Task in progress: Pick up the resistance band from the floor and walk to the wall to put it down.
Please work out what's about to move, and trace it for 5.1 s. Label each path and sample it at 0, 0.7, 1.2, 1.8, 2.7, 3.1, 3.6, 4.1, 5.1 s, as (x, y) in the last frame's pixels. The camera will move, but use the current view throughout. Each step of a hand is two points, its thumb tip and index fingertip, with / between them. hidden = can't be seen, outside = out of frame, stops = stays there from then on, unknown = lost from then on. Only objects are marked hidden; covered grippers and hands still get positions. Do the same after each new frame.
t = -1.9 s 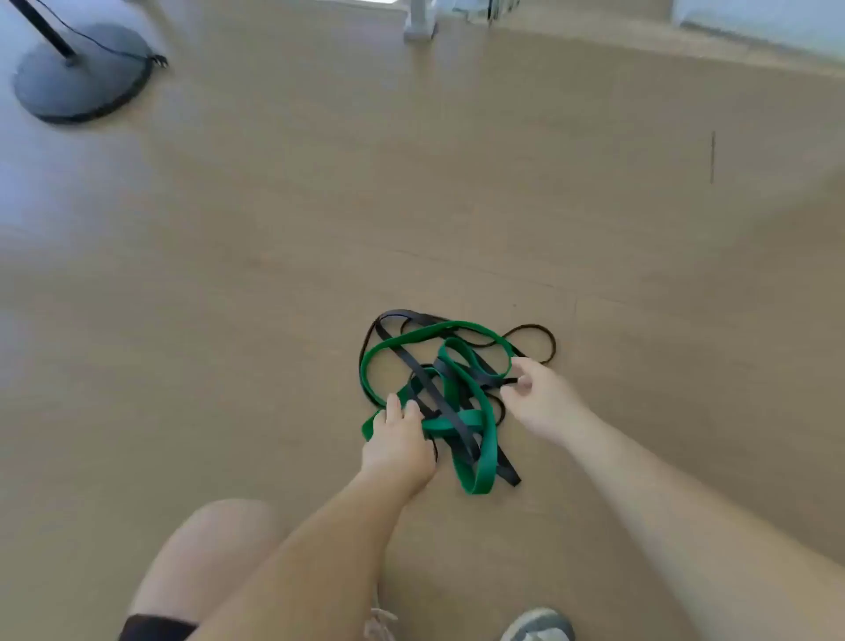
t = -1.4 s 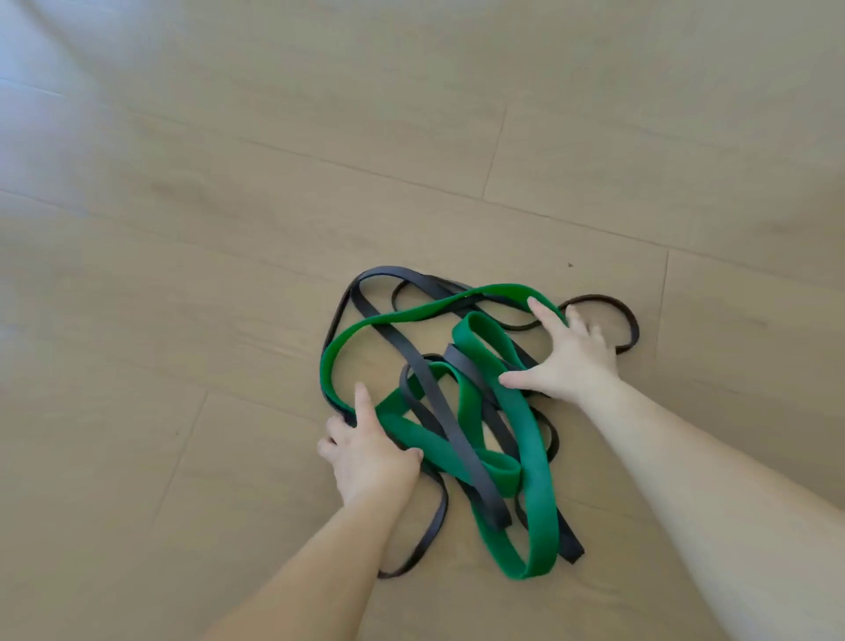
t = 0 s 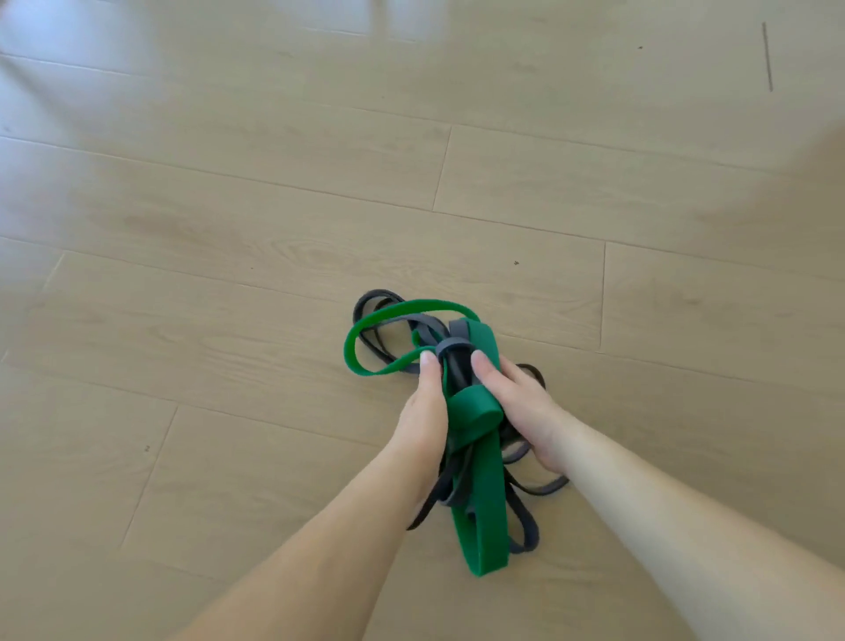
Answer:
wide black resistance band: (454, 377) hidden hidden hidden hidden hidden hidden outside outside
green resistance band: (469, 412) hidden hidden hidden hidden hidden hidden outside outside
thin black resistance band: (478, 436) hidden hidden hidden hidden hidden hidden outside outside

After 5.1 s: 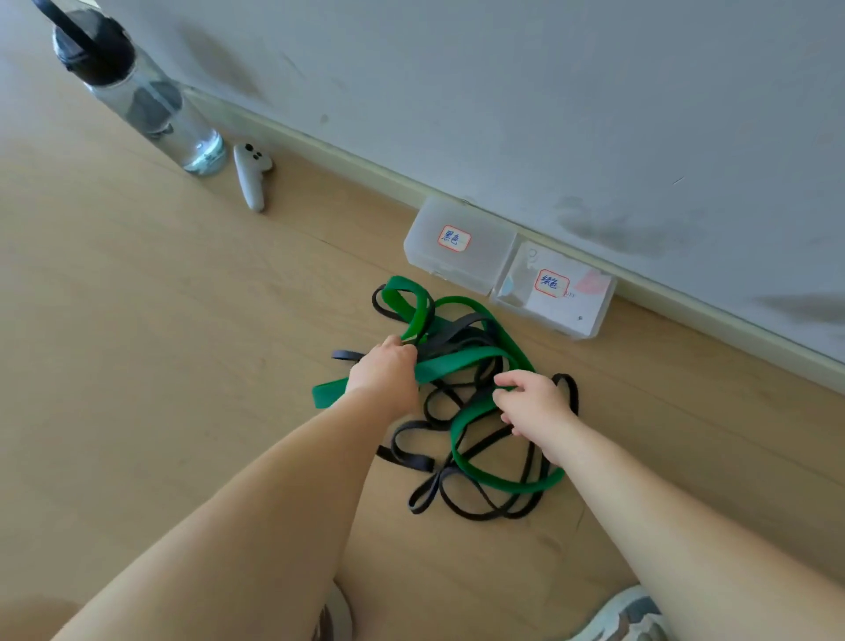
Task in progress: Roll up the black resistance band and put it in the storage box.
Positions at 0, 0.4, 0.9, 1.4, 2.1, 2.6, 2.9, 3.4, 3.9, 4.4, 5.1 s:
wide black resistance band: (446, 383) (460, 375) (474, 372) (513, 325) outside (544, 324) (723, 330) (680, 357) (612, 362) (698, 386) (682, 347)
green resistance band: (446, 377) (451, 380) (472, 440) stops
thin black resistance band: (475, 449) (486, 465) stops
left hand: (405, 378)/(409, 365) (438, 342)/(444, 312) (461, 365)/(450, 360) (484, 302)/(499, 285) unknown
right hand: (500, 388)/(494, 375) (500, 348)/(489, 338) (510, 375)/(516, 373) (504, 310)/(507, 317) unknown

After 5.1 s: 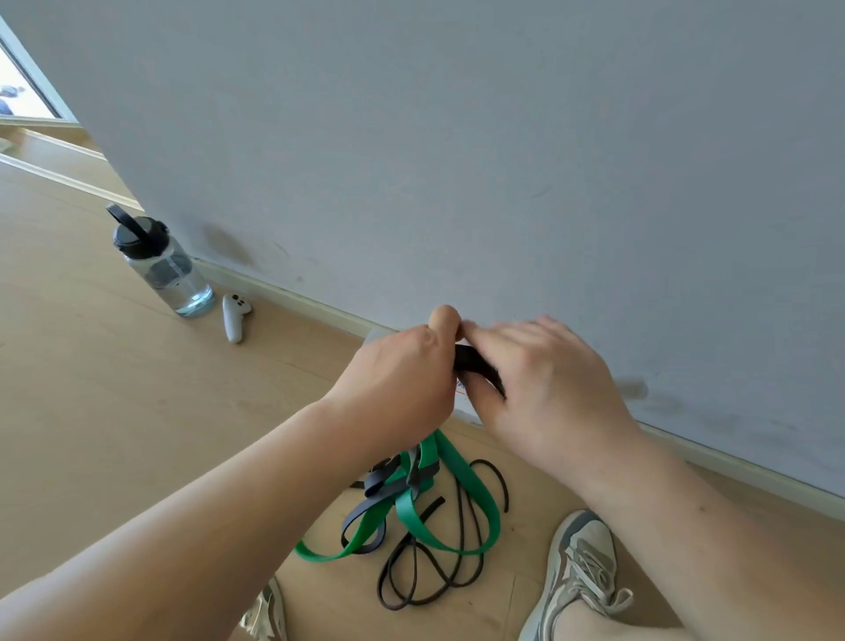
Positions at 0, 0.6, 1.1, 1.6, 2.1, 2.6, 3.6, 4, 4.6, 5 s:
wide black resistance band: (470, 367) (465, 337) (466, 349) (456, 357) (488, 338) (477, 365) (446, 394) (466, 381) (464, 379) (482, 381)
left hand: (432, 352)/(439, 338) (422, 342)/(460, 298) (437, 332)/(446, 266) (435, 355)/(453, 290) (462, 333)/(465, 314) (436, 390)/(445, 378) (432, 408)/(430, 387) (445, 378)/(453, 358) (408, 406)/(415, 397) (449, 373)/(467, 335)
right hand: (466, 371)/(457, 327) (528, 353)/(521, 363) (460, 372)/(532, 220) (472, 358)/(454, 337) (564, 377)/(545, 375) (506, 356)/(492, 354) (457, 391)/(455, 392) (515, 403)/(510, 395) (489, 357)/(487, 357) (506, 395)/(500, 354)

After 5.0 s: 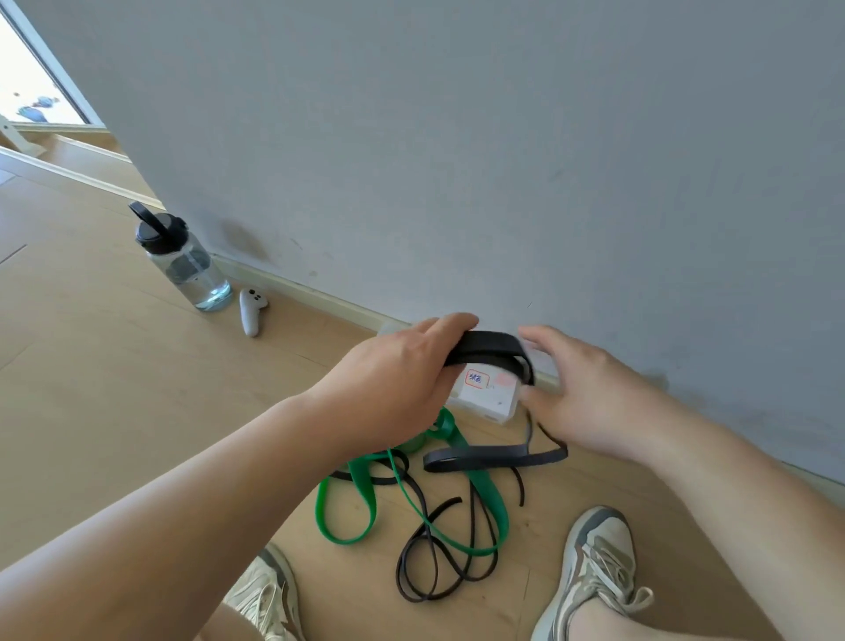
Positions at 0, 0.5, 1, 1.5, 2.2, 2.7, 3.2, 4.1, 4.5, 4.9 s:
wide black resistance band: (491, 367) (472, 390) (498, 357) (489, 371) (509, 367) (480, 395) (483, 396) (501, 392) (516, 394) (502, 389)
left hand: (457, 359)/(476, 321) (457, 359)/(467, 339) (408, 363)/(425, 365) (479, 390)/(460, 366) (482, 373)/(455, 375) (485, 364)/(471, 384) (448, 402)/(457, 403) (435, 377)/(456, 397) (461, 375)/(462, 360) (459, 366)/(460, 364)
right hand: (517, 382)/(510, 340) (472, 368)/(463, 355) (556, 337)/(550, 343) (512, 358)/(512, 369) (558, 352)/(559, 368) (495, 390)/(466, 327) (504, 387)/(483, 379) (511, 371)/(521, 391) (528, 373)/(545, 391) (518, 368)/(538, 389)

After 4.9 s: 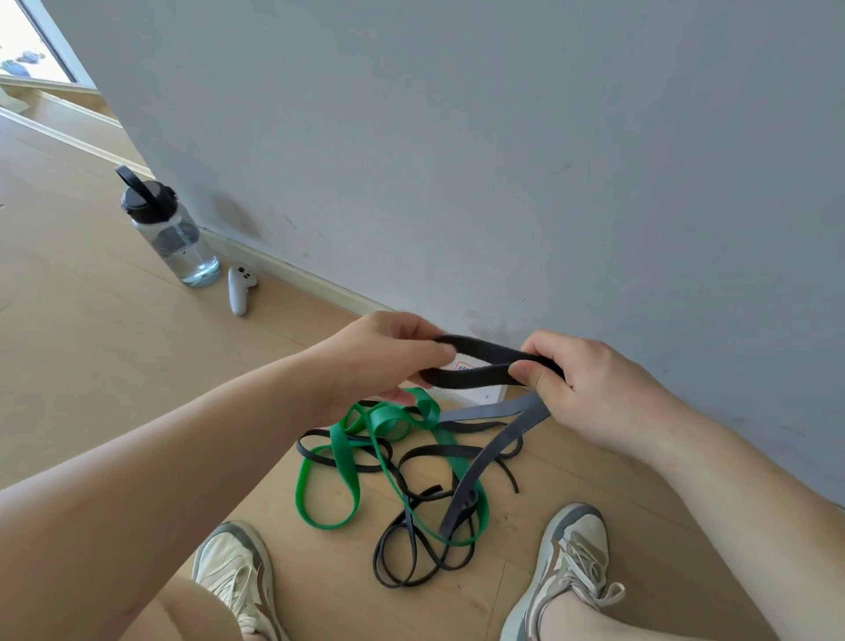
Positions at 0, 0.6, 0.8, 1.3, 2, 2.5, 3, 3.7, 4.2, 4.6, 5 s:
wide black resistance band: (495, 381) (478, 364) (473, 369) (474, 345) (500, 348) (503, 347) (493, 346) (489, 354) (491, 362) (490, 354) (485, 355)
left hand: (453, 355)/(454, 354) (467, 343)/(461, 336) (470, 341)/(466, 345) (451, 315)/(455, 284) (472, 351)/(482, 322) (454, 301)/(464, 292) (463, 325)/(469, 289) (460, 329)/(460, 316) (465, 330)/(460, 313) (471, 328)/(454, 313) (461, 326)/(459, 307)
right hand: (512, 361)/(531, 383) (490, 348)/(472, 343) (480, 339)/(472, 350) (462, 343)/(465, 308) (497, 316)/(494, 310) (488, 315)/(491, 301) (488, 302)/(491, 316) (480, 306)/(479, 319) (473, 330)/(470, 328) (483, 325)/(478, 316) (478, 325)/(468, 322)

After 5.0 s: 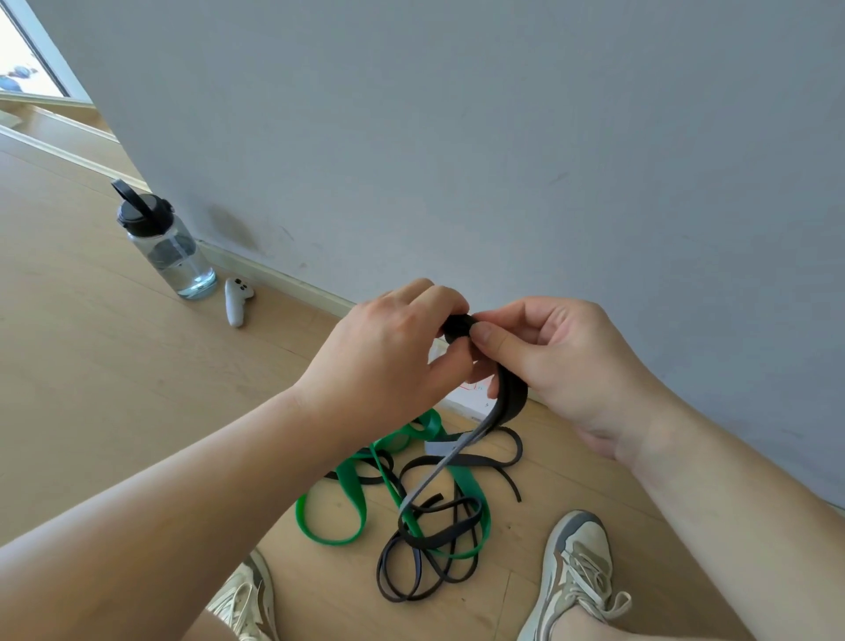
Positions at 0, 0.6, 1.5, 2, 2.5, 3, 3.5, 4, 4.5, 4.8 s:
wide black resistance band: (488, 363) (486, 358) (485, 347) (476, 345) (471, 328) (466, 335) (470, 304) (471, 341) (480, 333) (474, 366)
left hand: (465, 335)/(462, 316) (472, 326)/(455, 320) (477, 347)/(458, 355) (473, 351)/(473, 322) (470, 345)/(456, 314) (458, 346)/(456, 332) (470, 320)/(467, 300) (459, 349)/(466, 331) (473, 349)/(473, 326) (464, 373)/(475, 353)
right hand: (481, 334)/(471, 331) (488, 302)/(496, 301) (478, 323)/(476, 304) (467, 336)/(491, 314) (486, 332)/(478, 294) (478, 339)/(463, 300) (487, 310)/(474, 291) (478, 336)/(464, 326) (493, 323)/(485, 309) (479, 364)/(465, 355)

